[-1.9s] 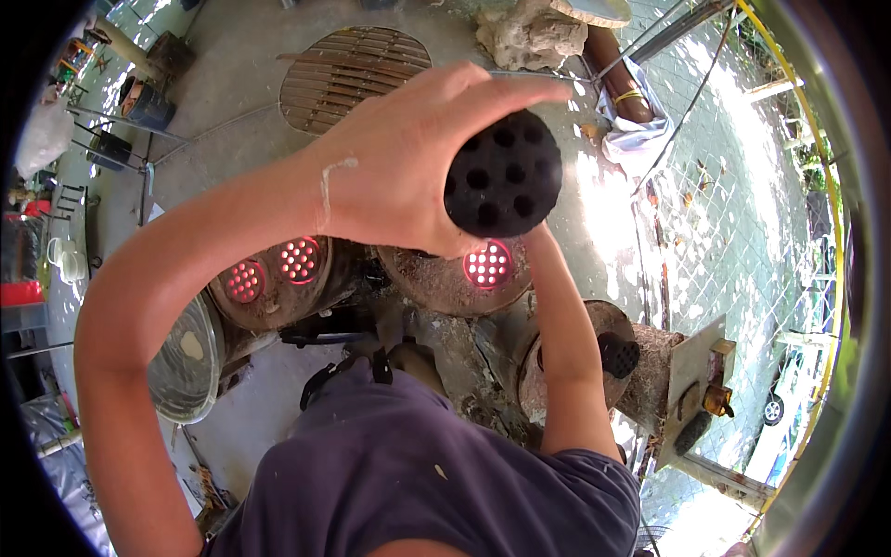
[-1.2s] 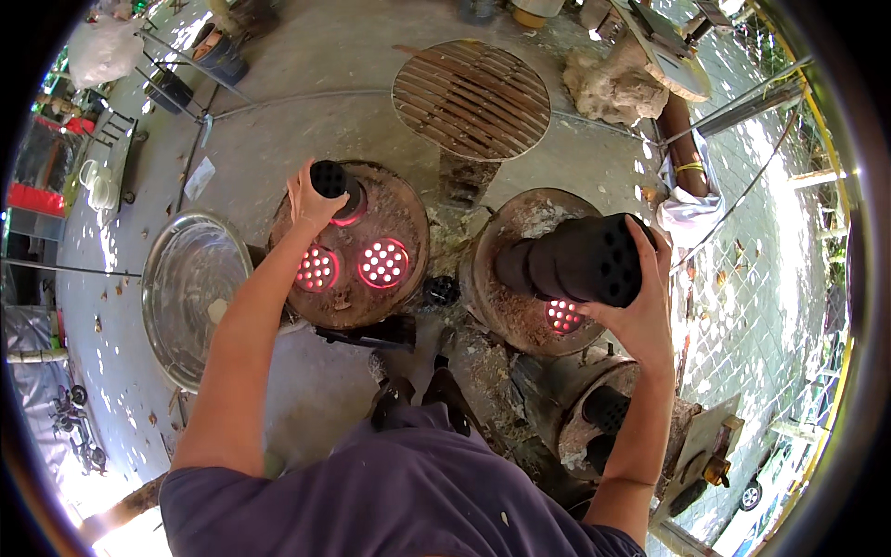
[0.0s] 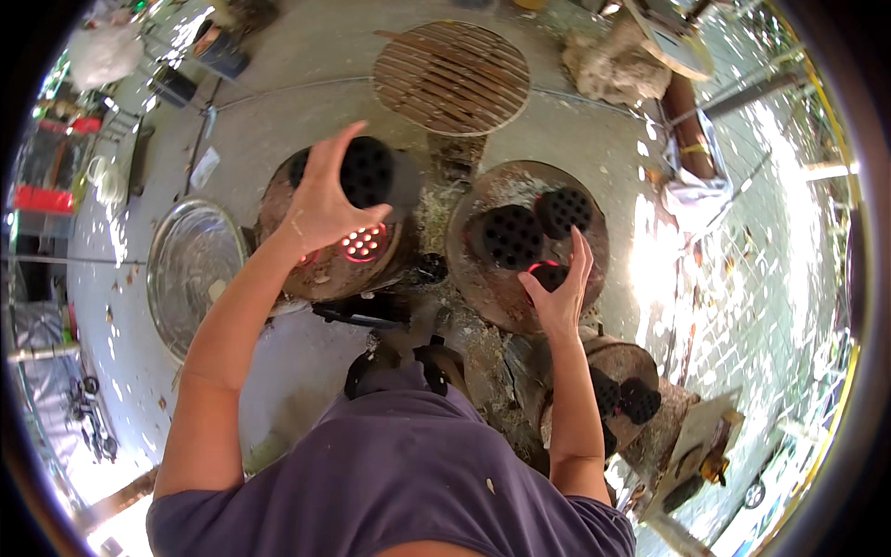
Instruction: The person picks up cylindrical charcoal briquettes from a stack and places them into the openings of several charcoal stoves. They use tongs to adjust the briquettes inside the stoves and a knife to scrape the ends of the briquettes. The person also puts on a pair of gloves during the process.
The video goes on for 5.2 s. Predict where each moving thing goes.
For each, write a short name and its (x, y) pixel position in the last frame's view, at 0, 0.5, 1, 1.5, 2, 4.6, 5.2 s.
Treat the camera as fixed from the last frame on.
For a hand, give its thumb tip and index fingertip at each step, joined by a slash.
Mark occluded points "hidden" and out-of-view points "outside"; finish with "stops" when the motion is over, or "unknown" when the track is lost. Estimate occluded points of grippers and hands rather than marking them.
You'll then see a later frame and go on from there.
black honeycomb briquette: (370, 173) (292, 240) (287, 244) (287, 244) (287, 244) hidden hidden
black honeycomb briquette: (510, 237) (502, 236) (355, 225) (359, 229) (359, 229) hidden hidden
left hand: (379, 209)/(362, 128) (302, 250)/(268, 217) (287, 324)/(264, 304) (321, 346)/(322, 327) (401, 503)/(425, 496) (35, 383)/(32, 383) (23, 321)/(20, 320)
right hand: (524, 274)/(573, 229) (490, 260)/(495, 205) (355, 250)/(335, 211) (384, 339)/(406, 322) (421, 490)/(419, 466) (116, 337)/(116, 339) (88, 282)/(89, 283)

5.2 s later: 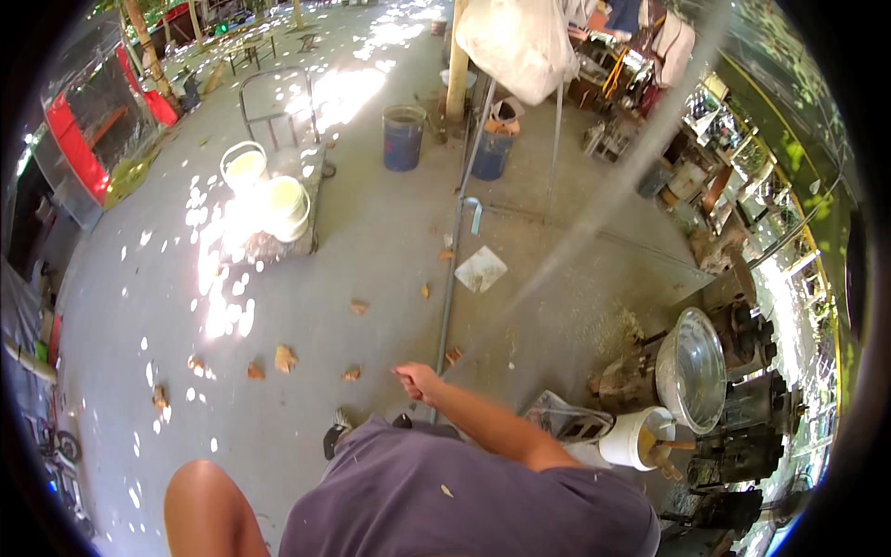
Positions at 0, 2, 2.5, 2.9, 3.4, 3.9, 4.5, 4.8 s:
dirty dark bucket: (404, 138) (404, 138) (404, 138) (403, 139) (401, 146) (412, 119) (409, 133) (414, 168)
long wooden-handled brush: hidden (421, 88) (423, 92) (441, 65) (438, 83) (438, 83) hidden hidden
right hand: (399, 372)/(396, 375) (420, 107)/(421, 107) (417, 106)/(414, 104) (452, 63)/(454, 65) (447, 108)/(448, 111) (427, 132)/(428, 138) (397, 144)/(397, 150) (350, 202)/(351, 206)

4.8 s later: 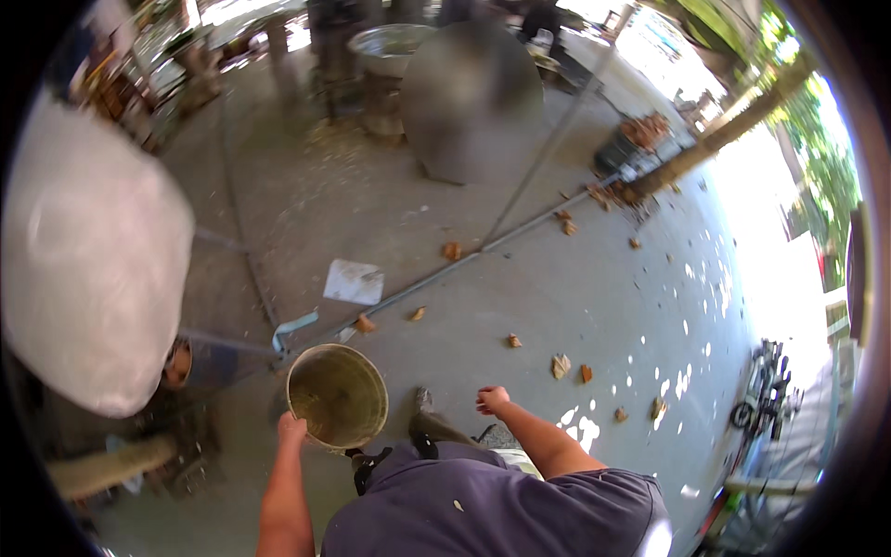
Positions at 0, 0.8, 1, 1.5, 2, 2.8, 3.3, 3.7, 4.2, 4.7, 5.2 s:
dirty dark bucket: (336, 397) (593, 216) (608, 189) (587, 121) (547, 92) (500, 70) (491, 72) (495, 73) (505, 57) stops
work glove with red cuff: hidden hidden hidden hidden (554, 63) (554, 63) (562, 66) (553, 69) (555, 51) (566, 39) (550, 36)
left hand: (300, 418)/(299, 415) (575, 193)/(575, 193) (594, 162)/(593, 160) (577, 99)/(576, 97) (539, 78)/(537, 78) (495, 65)/(490, 66) (487, 75)/(484, 75) (491, 76)/(487, 78) (551, 49)/(550, 52) (558, 35)/(555, 35) (543, 37)/(543, 38)
right hand: (478, 392)/(476, 391) (584, 361)/(580, 362) (584, 369)/(581, 371) (634, 218)/(631, 220) (611, 172)/(610, 174) (566, 77)/(566, 81) (567, 69)/(567, 72) (558, 72)/(557, 75) (559, 55)/(557, 56) (568, 43)/(569, 43) (556, 37)/(553, 33)

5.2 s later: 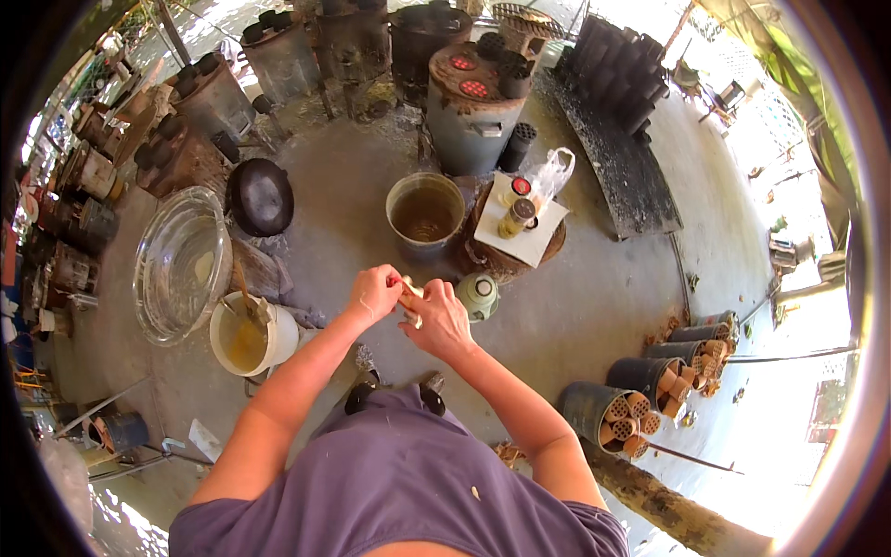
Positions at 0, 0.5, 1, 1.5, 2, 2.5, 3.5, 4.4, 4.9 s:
work glove with red cuff: (409, 299) (345, 210) (316, 214) (340, 185) (362, 196) (358, 217) (362, 231) (385, 235) (335, 206)
left hand: (400, 284)/(402, 285) (354, 226)/(352, 225) (359, 260)/(356, 255) (332, 240)/(330, 229) (356, 249)/(353, 242) (363, 257)/(358, 253) (327, 249)/(325, 252) (372, 243)/(372, 241) (382, 200)/(377, 204)
right hand: (412, 324)/(413, 302) (358, 264)/(361, 254) (341, 213)/(330, 198) (352, 156)/(337, 147) (366, 175)/(355, 164) (361, 197)/(346, 191) (372, 192)/(356, 183) (370, 271)/(365, 262) (347, 236)/(345, 231)

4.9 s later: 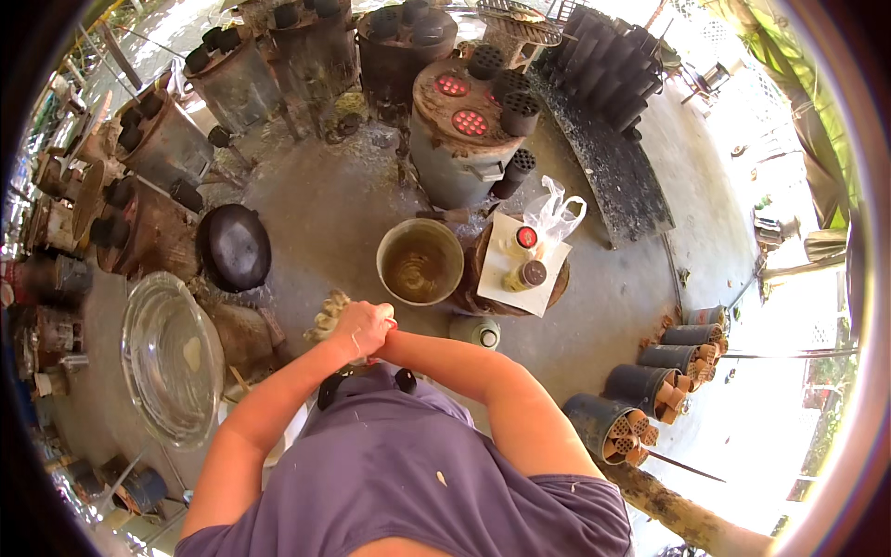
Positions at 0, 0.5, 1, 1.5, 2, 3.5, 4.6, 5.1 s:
work glove with red cuff: (333, 316) (330, 235) (334, 202) hidden hidden hidden hidden hidden
long metal tongs: hidden hidden hidden hidden hidden (412, 136) (499, 17) (511, 29)
flat-bladed knife: hidden hidden hidden hidden hidden (273, 196) (247, 165) (254, 161)
left hand: (390, 318)/(385, 321) (333, 242)/(332, 244) (338, 203)/(340, 206) (351, 189)/(350, 192) (326, 223)/(325, 225) (282, 195)/(279, 196) (251, 156)/(246, 158) (262, 153)/(257, 155)
right hand: (350, 337)/(345, 328) (318, 242)/(331, 246) (312, 221)/(323, 209) (393, 216)/(397, 220) (405, 222)/(411, 222) (448, 134)/(439, 136) outside/(579, 1) outside/(563, 9)

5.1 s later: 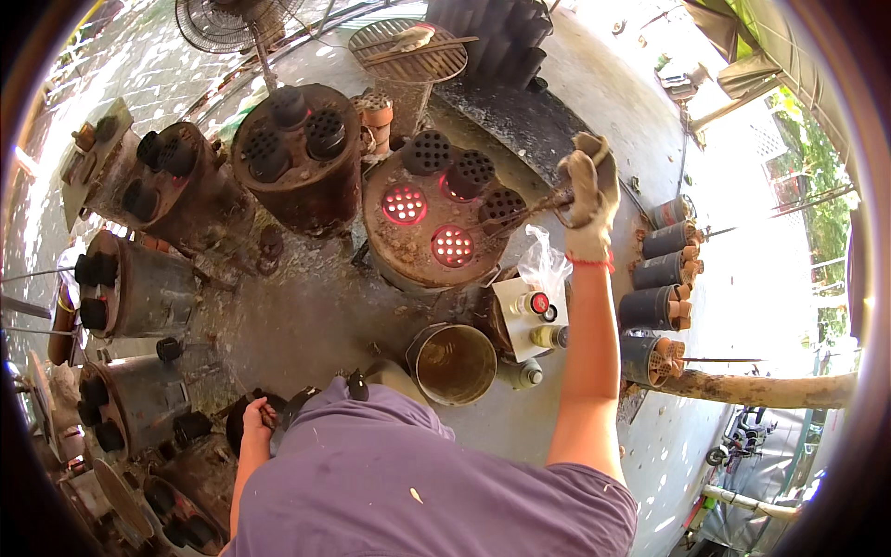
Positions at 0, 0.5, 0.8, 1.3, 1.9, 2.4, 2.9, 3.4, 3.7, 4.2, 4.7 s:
long metal tongs: (536, 210) (560, 216) (575, 197) (219, 274) hidden outside (91, 494) (522, 339) (552, 281) (539, 227) (527, 206)
flat-bladed knife: (265, 412) (260, 422) (276, 425) (279, 448) outside outside (229, 538) (236, 390) (271, 345) (283, 335) (275, 339)
glowing honeycomb briquette: (452, 246) (461, 244) (462, 228) (255, 302) outside outside outside hidden hidden hidden hidden
left hand: (261, 396)/(261, 405) (263, 416)/(264, 424) (271, 413)/(271, 420) (304, 456)/(304, 461) (290, 556)/outside outside (248, 540)/(245, 535) (250, 415)/(253, 406) (280, 377)/(281, 368) (293, 368)/(293, 360) (285, 371)/(287, 362)
right hand: (586, 157)/(588, 138) (649, 155)/(643, 171) (647, 137)/(663, 135) (176, 156)/(165, 131) unknown

